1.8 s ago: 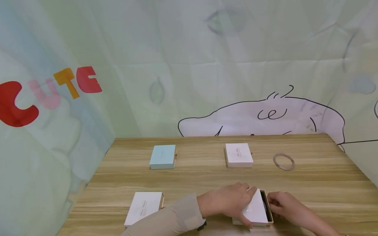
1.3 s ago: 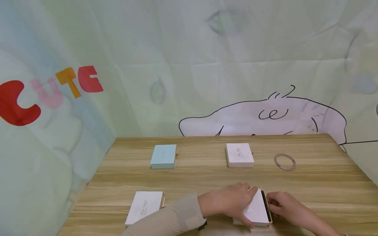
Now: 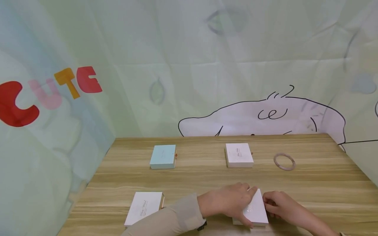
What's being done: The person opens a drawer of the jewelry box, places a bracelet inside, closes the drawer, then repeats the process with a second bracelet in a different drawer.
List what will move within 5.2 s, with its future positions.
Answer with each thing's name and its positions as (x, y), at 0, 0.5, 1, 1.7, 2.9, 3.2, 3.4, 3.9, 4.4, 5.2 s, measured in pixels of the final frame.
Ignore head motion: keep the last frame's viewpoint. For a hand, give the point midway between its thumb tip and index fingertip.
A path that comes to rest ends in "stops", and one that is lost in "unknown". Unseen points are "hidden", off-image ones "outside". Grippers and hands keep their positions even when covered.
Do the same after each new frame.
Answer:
left hand: (246, 205) (247, 205) (246, 205) (251, 198) (245, 169) (243, 165) (240, 163) (238, 158) (236, 155) (235, 152)
right hand: (255, 206) (253, 206) (253, 205) (256, 200) (259, 175) (259, 168) (257, 165) (254, 160) (250, 156) (244, 153)

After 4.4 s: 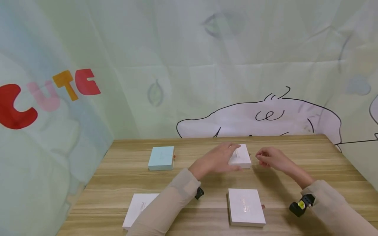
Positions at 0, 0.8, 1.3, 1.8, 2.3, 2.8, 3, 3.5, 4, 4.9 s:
right hand: (247, 157) (241, 154) (240, 155) (240, 155) (240, 156) (242, 156) (242, 156) (244, 156) stops

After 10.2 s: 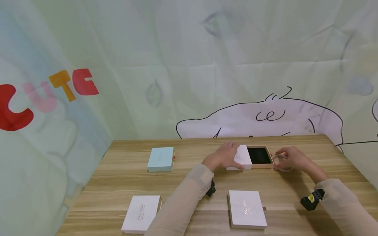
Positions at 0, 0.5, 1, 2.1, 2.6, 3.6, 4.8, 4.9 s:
pale purple bangle bracelet: (283, 163) (283, 163) (283, 163) (283, 154) (281, 153) (266, 152) (257, 155) (257, 155)
right hand: (267, 160) (266, 161) (267, 161) (269, 153) (266, 152) (251, 151) (243, 154) (243, 155)

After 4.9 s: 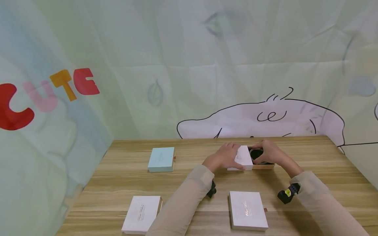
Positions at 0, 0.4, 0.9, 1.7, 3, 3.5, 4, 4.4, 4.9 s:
right hand: (244, 155) (244, 155) (244, 155) (256, 145) (263, 157) unknown

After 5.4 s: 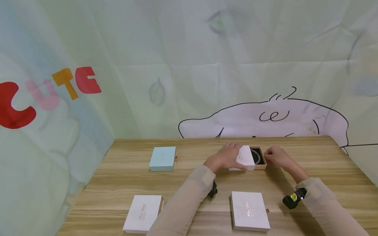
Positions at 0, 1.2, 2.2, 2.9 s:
right hand: (257, 158) (253, 157) (248, 157) (244, 158)

